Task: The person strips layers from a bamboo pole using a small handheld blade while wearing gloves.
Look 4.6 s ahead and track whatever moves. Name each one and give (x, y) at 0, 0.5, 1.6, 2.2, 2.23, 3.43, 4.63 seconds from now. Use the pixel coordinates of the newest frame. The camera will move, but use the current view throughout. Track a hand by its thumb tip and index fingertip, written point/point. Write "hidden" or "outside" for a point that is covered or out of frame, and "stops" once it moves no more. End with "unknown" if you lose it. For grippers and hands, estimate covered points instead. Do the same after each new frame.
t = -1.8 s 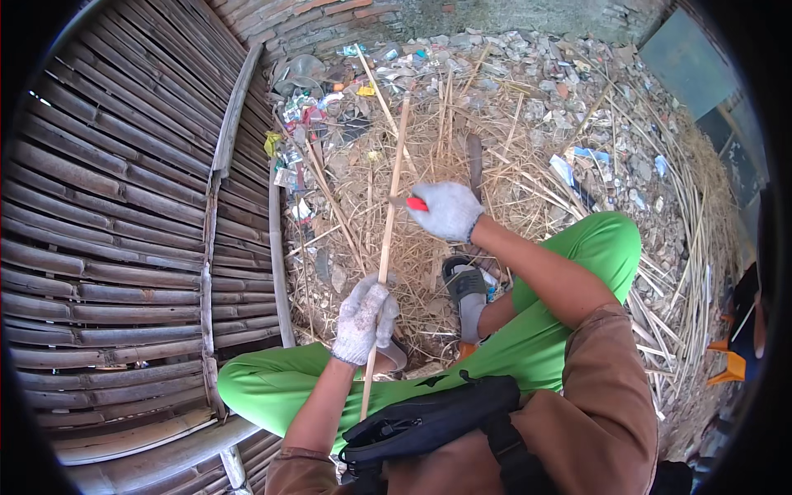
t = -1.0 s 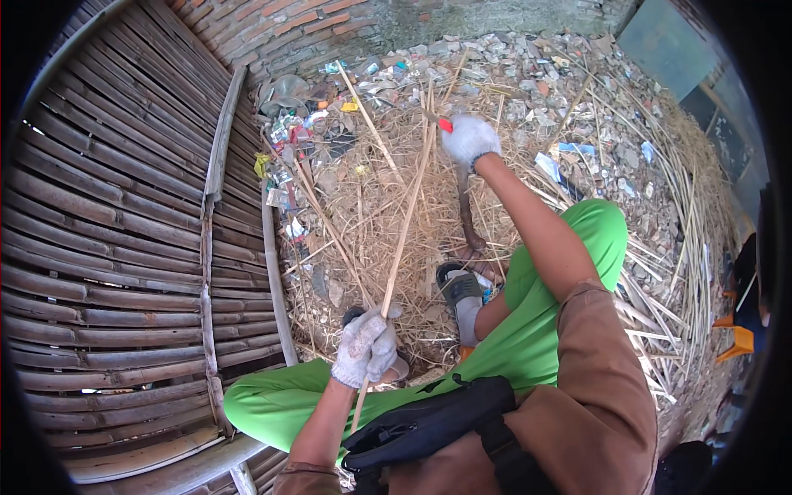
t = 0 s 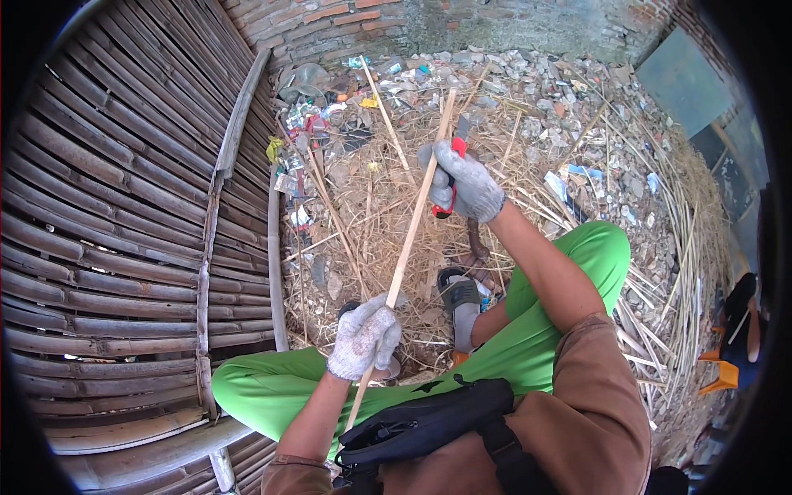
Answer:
long thin bamboo strip: (402, 260) (394, 250) (406, 238) (370, 266) (370, 266) (380, 269) (377, 268)
red utility knife: (457, 156) (429, 197) (439, 203) (393, 265) (392, 268) stops
left hand: (389, 314)/(402, 301) (380, 314)/(400, 301) (389, 330)/(406, 304) (361, 289)/(372, 284) (363, 289)/(372, 284) (374, 289)/(377, 285) (372, 289)/(375, 286)
right hand: (440, 144)/(424, 160) (400, 203)/(393, 218) (406, 219)/(395, 232) (388, 267)/(402, 262) (388, 271)/(401, 265) (396, 270)/(403, 264) (395, 267)/(404, 261)

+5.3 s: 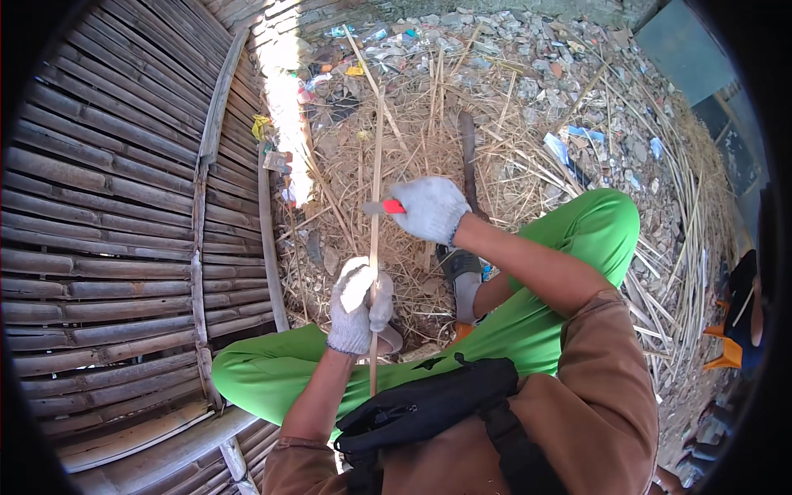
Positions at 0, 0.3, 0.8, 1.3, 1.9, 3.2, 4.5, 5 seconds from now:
long thin bamboo strip: (375, 241) (367, 242) (382, 241) (387, 241) (410, 242) (361, 236) (358, 240) (393, 244)
red utility knife: (395, 207) (385, 204) (402, 174) (417, 149) (457, 97) (388, 164) (379, 213) (435, 105)
left hand: (366, 270)/(378, 272) (358, 267)/(372, 265) (372, 278)/(383, 270) (374, 278)/(384, 277) (392, 291)/(400, 290) (354, 268)/(370, 268) (349, 265)/(365, 261) (381, 277)/(393, 284)
right hand: (398, 206)/(408, 201) (387, 203)/(397, 199) (403, 175)/(414, 173) (415, 155)/(426, 154) (447, 106)/(458, 110) (387, 162)/(399, 158) (376, 213)/(391, 206) (434, 107)/(444, 110)

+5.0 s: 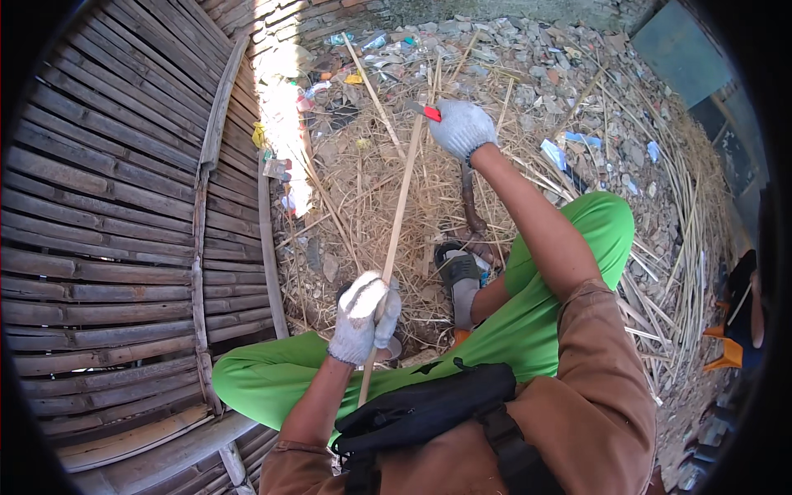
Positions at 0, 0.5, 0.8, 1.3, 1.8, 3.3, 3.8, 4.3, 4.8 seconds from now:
long thin bamboo strip: (391, 251) (373, 250) (391, 253) (371, 252) (375, 251) (360, 260) (366, 260) (368, 254) (397, 253)
red utility knife: (433, 114) (399, 184) (438, 116) (389, 232) (400, 169) (378, 253) (381, 252) (386, 202) (429, 131)
left hand: (380, 284)/(391, 291) (364, 279)/(377, 279) (380, 290)/(390, 293) (368, 276)/(376, 274) (372, 283)/(381, 281) (358, 273)/(363, 262) (363, 274)/(367, 265) (367, 281)/(368, 269) (391, 299)/(392, 291)
right hand: (432, 116)/(442, 119) (398, 178)/(409, 178) (432, 120)/(442, 123) (389, 234)/(400, 229) (399, 171)/(410, 166) (381, 256)/(393, 248) (385, 253)/(395, 246) (390, 204)/(401, 199) (428, 139)/(440, 142)

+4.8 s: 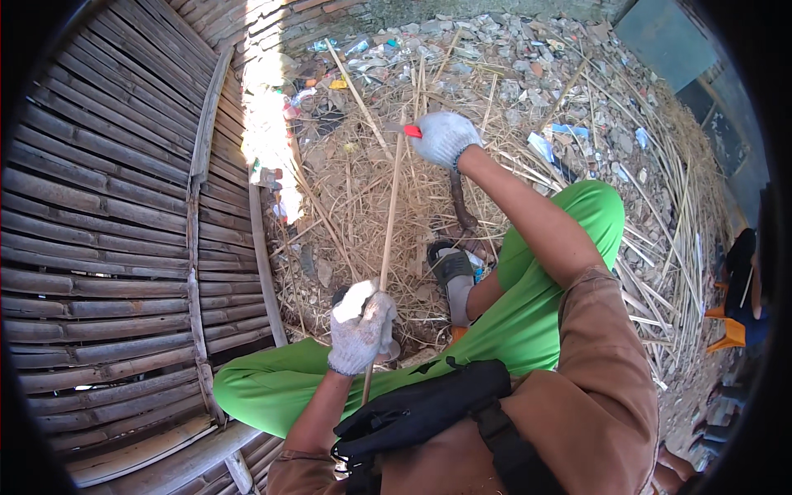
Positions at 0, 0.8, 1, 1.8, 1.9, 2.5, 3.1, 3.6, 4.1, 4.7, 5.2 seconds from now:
long thin bamboo strip: (387, 254) (375, 254) (382, 253) (353, 268) (355, 269) (357, 266) (374, 257) (379, 259) (350, 265) (370, 260) (364, 248)
red utility knife: (413, 131) (399, 144) (409, 132) (368, 250) (368, 242) (377, 229) (401, 146) (408, 129) (366, 252) (397, 154) (423, 127)
left hand: (383, 299)/(385, 291) (372, 296)/(374, 286) (379, 298)/(380, 291) (353, 277)/(355, 270) (354, 278)/(355, 271) (359, 280)/(357, 272) (373, 294)/(369, 281) (377, 298)/(373, 286) (354, 279)/(348, 275) (372, 291)/(365, 281) (373, 286)/(361, 273)
right hand: (413, 139)/(425, 141) (402, 153)/(410, 151) (411, 137)/(422, 137) (373, 251)/(383, 245) (373, 245)/(383, 239) (383, 234)/(391, 229) (401, 153)/(411, 153) (408, 138)/(418, 138) (371, 253)/(382, 247) (398, 161)/(408, 159) (422, 134)/(432, 137)

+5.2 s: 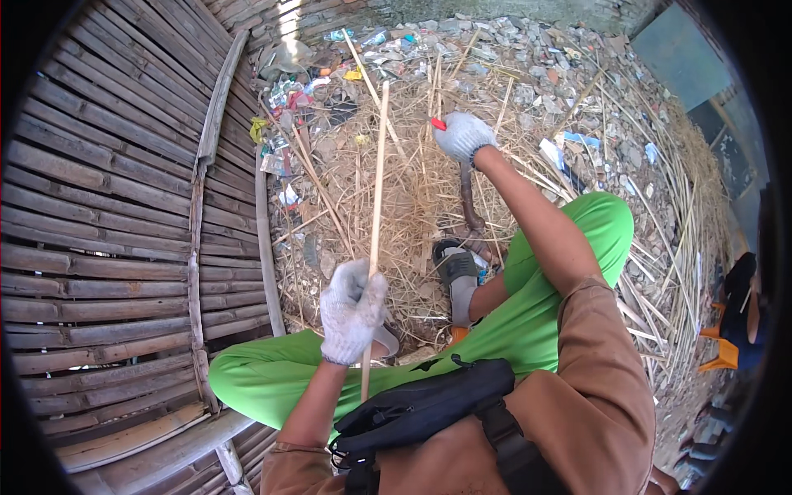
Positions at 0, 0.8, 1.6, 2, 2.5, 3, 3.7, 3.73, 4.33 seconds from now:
long thin bamboo strip: (375, 241) (370, 253) (395, 254) (372, 249) (366, 256) (379, 253) (392, 254) (393, 254) (360, 257)
red utility knife: (439, 124) (395, 190) (432, 115) (406, 155) (389, 183) (411, 152) (430, 125) (430, 127) (382, 222)
left hand: (382, 280)/(371, 266) (378, 275)/(367, 262) (393, 293)/(383, 277) (378, 274)/(369, 262) (369, 278)/(363, 267) (372, 282)/(375, 268) (381, 285)/(383, 274) (381, 285)/(382, 273) (365, 274)/(358, 266)
right hand: (439, 131)/(448, 135) (393, 195)/(403, 193) (427, 124)/(436, 127) (404, 160)/(413, 162) (388, 187)/(399, 186) (411, 151)/(421, 155) (425, 133)/(436, 137) (424, 136)/(435, 139) (383, 229)/(390, 223)

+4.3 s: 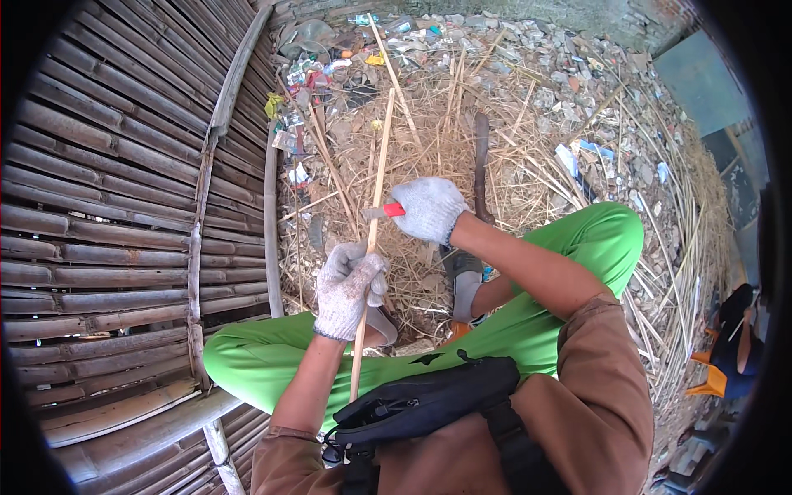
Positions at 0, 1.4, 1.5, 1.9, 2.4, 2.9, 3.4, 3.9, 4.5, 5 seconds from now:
long thin bamboo strip: (371, 243) (378, 249) (381, 249) (400, 246) (375, 249) (391, 249) (402, 244) (392, 245) (383, 242) (401, 247)
red utility knife: (395, 209) (408, 180) (416, 169) (453, 121) (396, 209) (430, 149) (449, 119) (430, 150) (409, 188) (446, 118)
left hand: (375, 260)/(368, 251) (377, 266)/(369, 255) (380, 268)/(373, 256) (392, 282)/(388, 266) (379, 267)/(369, 260) (389, 278)/(381, 271) (399, 284)/(392, 276) (392, 282)/(384, 274) (385, 276)/(379, 263) (395, 289)/(391, 278)
right hand: (396, 216)/(403, 211) (408, 187)/(418, 185) (415, 176)/(425, 175) (449, 125)/(459, 131) (397, 214)/(409, 212) (427, 157)/(438, 157) (445, 126)/(454, 130) (425, 157)/(438, 159) (408, 195)/(420, 192) (445, 127)/(453, 126)

